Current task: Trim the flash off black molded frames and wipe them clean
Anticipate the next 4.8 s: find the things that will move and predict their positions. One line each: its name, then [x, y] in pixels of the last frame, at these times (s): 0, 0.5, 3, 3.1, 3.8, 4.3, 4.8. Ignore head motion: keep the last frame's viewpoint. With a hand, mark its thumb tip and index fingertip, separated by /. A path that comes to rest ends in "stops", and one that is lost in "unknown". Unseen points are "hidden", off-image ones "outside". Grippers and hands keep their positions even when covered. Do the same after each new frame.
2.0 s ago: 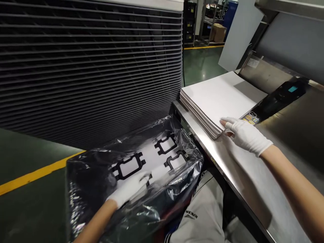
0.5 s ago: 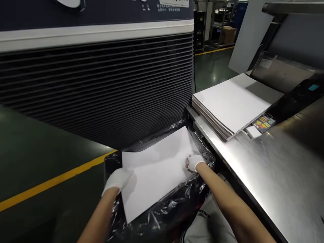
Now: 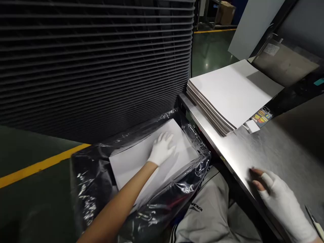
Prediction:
white liner sheet: [149, 162] [147, 161] [207, 179] stops
slim metal utility knife: [314, 221] [314, 221] [314, 221] [314, 221] outside outside outside
left hand: [173, 146]/[171, 135] [188, 158]/[190, 150] outside outside unknown
right hand: [256, 183]/[253, 173] [254, 182]/[252, 171] outside outside [315, 241]/[311, 238] outside outside

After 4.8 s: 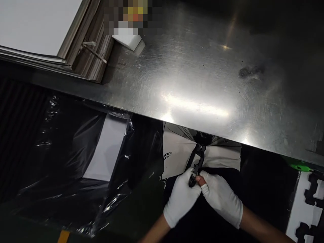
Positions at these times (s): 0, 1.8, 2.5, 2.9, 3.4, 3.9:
black molded frame: [196, 164] [183, 164] [184, 166] [185, 166] [186, 166] [182, 165]
slim metal utility knife: [198, 178] [210, 183] [202, 183] [201, 182] [203, 182] [216, 173]
left hand: [200, 181]/[199, 183] [199, 183]/[190, 174] [196, 181]/[191, 180] [197, 181]/[191, 181] [199, 180]/[192, 185] [190, 168]/[190, 186]
right hand: [198, 175]/[197, 185] [211, 184]/[215, 197] [202, 183]/[205, 192] [203, 182]/[206, 192] [203, 181]/[205, 193] [215, 174]/[214, 185]

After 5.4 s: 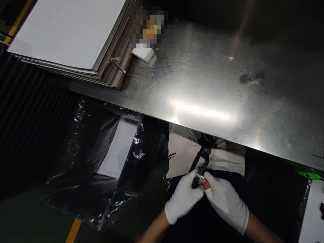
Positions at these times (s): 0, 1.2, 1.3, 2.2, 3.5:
black molded frame: [201, 167] [196, 162] [197, 163] [174, 124] [241, 96]
slim metal utility knife: [203, 179] [230, 174] [227, 177] [258, 144] [251, 106]
left hand: [205, 187]/[203, 185] [198, 185]/[194, 182] [199, 185]/[195, 182] [165, 156]/[156, 164] [235, 106]/[226, 121]
right hand: [202, 178]/[201, 185] [227, 177]/[235, 189] [219, 177]/[228, 189] [258, 150]/[250, 145] [254, 110]/[247, 104]

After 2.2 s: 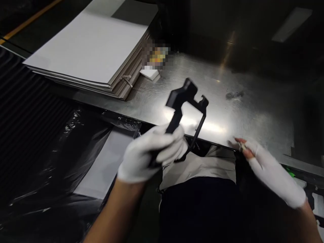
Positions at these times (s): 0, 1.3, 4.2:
black molded frame: [183, 123] [224, 107] hidden
slim metal utility knife: [242, 146] [243, 114] hidden
left hand: [178, 141]/[169, 151] [221, 113]/[216, 124] unknown
right hand: [242, 149]/[237, 148] [237, 119]/[232, 116] [266, 162]/[258, 151]

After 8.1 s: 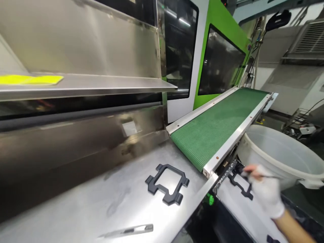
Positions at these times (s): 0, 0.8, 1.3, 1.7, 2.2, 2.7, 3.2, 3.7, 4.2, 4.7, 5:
black molded frame: [259, 177] outside outside outside outside outside outside outside outside outside outside
slim metal utility knife: [129, 231] outside outside outside outside outside outside outside outside outside outside
right hand: [245, 169]/[234, 173] [124, 242]/[128, 239] outside outside outside outside outside outside outside outside outside

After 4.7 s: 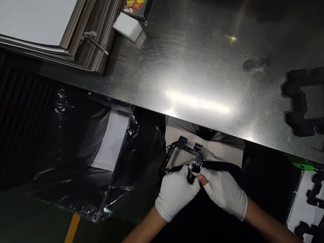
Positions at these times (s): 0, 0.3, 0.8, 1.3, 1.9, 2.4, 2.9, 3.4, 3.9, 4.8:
black molded frame: [182, 159] [182, 161] [180, 161] [181, 160] [190, 164] [189, 163] [105, 132] [198, 85] [210, 76] [155, 148]
slim metal utility knife: [197, 174] [197, 178] [198, 176] [207, 170] [196, 177] [207, 172] [272, 135] [198, 120] [204, 107] [234, 87]
left hand: [194, 175]/[189, 175] [193, 176]/[188, 176] [192, 175]/[186, 178] [194, 173]/[190, 177] [205, 190]/[198, 186] [200, 183]/[192, 184] unknown
right hand: [200, 176]/[201, 184] [199, 179]/[201, 185] [199, 177]/[202, 187] [206, 172]/[209, 184] [195, 180]/[197, 187] [207, 173]/[212, 185] [273, 140]/[266, 148] [205, 120]/[204, 123] [218, 108]/[216, 113] [161, 157]/[156, 159]

